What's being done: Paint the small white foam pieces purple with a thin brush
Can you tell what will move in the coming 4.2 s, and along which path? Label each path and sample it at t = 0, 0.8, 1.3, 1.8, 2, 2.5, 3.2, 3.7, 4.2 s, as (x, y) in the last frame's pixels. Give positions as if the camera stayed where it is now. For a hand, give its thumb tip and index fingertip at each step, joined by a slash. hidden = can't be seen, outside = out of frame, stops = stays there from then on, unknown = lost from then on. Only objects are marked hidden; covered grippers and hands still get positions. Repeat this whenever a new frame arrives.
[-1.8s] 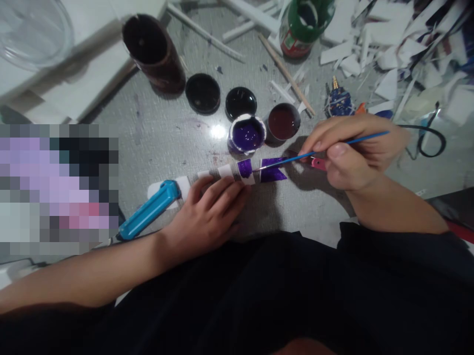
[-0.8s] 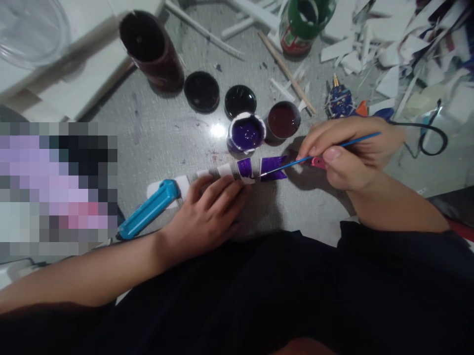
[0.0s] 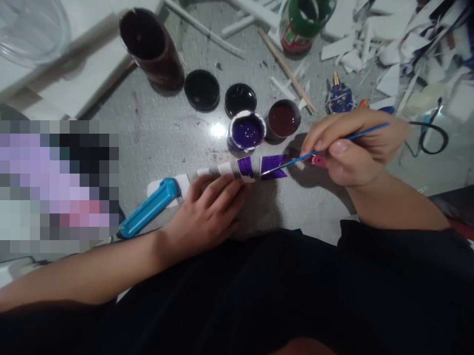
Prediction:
thin blue paintbrush: (318, 151) (318, 153) (315, 155) (319, 154) (314, 156) (319, 152) (321, 148) (333, 116) (314, 127)
right hand: (322, 146)/(309, 150) (318, 149)/(308, 155) (314, 149)/(306, 156) (319, 149)/(308, 155) (318, 150)/(305, 157) (321, 146)/(307, 152) (323, 144)/(307, 148) (355, 117)/(333, 111) (328, 133)/(312, 122)

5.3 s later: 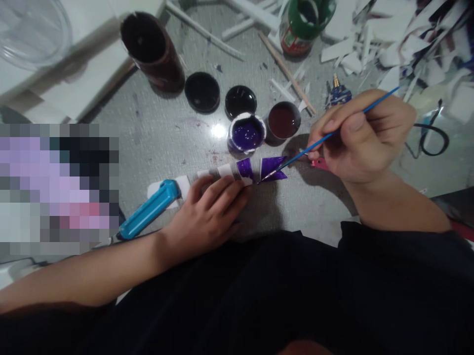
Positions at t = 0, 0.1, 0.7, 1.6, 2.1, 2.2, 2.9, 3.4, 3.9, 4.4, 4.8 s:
thin blue paintbrush: (326, 137) (317, 139) (306, 143) (308, 141) (311, 136) (313, 138) (313, 140) (309, 141) (308, 141) (307, 138) (312, 140)
right hand: (342, 122)/(318, 131) (327, 128)/(309, 133) (311, 131)/(298, 141) (310, 130)/(298, 140) (317, 126)/(302, 136) (318, 127)/(304, 135) (321, 128)/(306, 135) (316, 127)/(302, 139) (313, 132)/(300, 139) (315, 128)/(297, 135) (320, 127)/(303, 137)

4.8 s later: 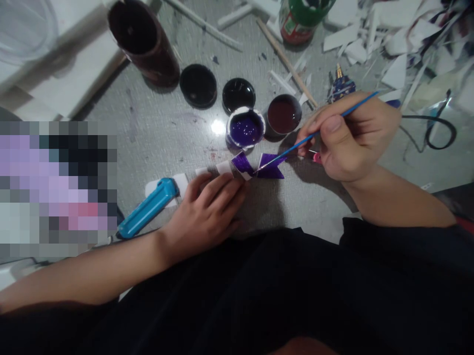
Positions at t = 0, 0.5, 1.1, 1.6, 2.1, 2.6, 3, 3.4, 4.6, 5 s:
thin blue paintbrush: (313, 134) (310, 137) (313, 127) (309, 135) (310, 131) (315, 132) (312, 135) (307, 137) (310, 138) (303, 144)
right hand: (322, 121)/(304, 132) (317, 125)/(304, 134) (321, 114)/(305, 125) (313, 121)/(302, 133) (317, 117)/(302, 131) (324, 117)/(306, 128) (318, 124)/(304, 133) (314, 124)/(299, 133) (317, 125)/(302, 135) (308, 132)/(297, 139)

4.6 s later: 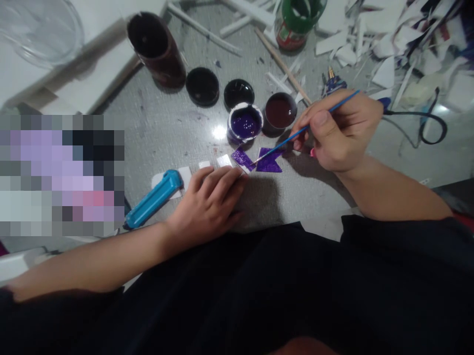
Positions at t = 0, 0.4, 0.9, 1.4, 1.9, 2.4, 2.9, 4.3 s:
thin blue paintbrush: (304, 129) (298, 135) (303, 132) (303, 137) (294, 140) (295, 142) (299, 143) (304, 135)
right hand: (308, 115)/(297, 127) (302, 123)/(292, 132) (306, 118)/(295, 131) (300, 128)/(300, 139) (292, 135)/(295, 140) (292, 137)/(298, 141) (295, 137)/(301, 141) (306, 118)/(304, 127)

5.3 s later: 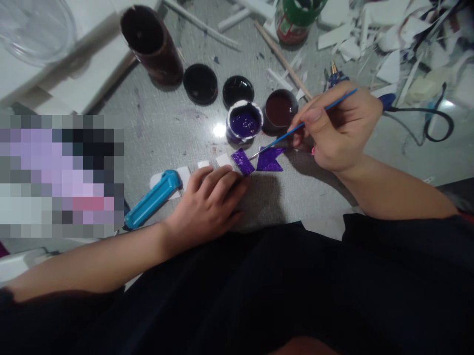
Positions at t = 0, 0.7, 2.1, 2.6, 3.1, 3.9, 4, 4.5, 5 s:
thin blue paintbrush: (300, 126) (303, 125) (302, 128) (298, 126) (300, 127) (299, 135) stops
right hand: (305, 109)/(302, 120) (312, 106)/(297, 124) (311, 110)/(298, 127) (306, 109)/(293, 124) (304, 111)/(291, 127) (299, 118)/(291, 135) (302, 117)/(293, 134) (299, 121)/(291, 135) (301, 118)/(291, 134)

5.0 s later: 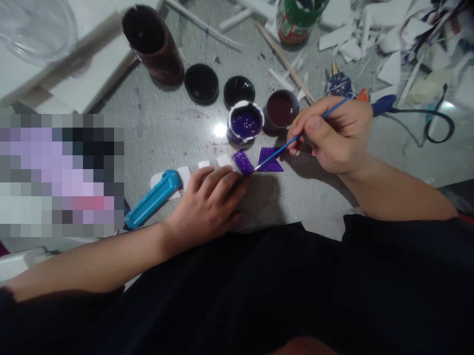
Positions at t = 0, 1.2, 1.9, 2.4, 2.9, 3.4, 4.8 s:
thin blue paintbrush: (298, 136) (307, 128) (306, 126) (307, 127) (308, 130) (305, 134) hidden
right hand: (302, 119)/(292, 134) (317, 103)/(300, 125) (317, 103)/(300, 123) (319, 103)/(302, 126) (313, 109)/(300, 131) (308, 115)/(297, 133) unknown

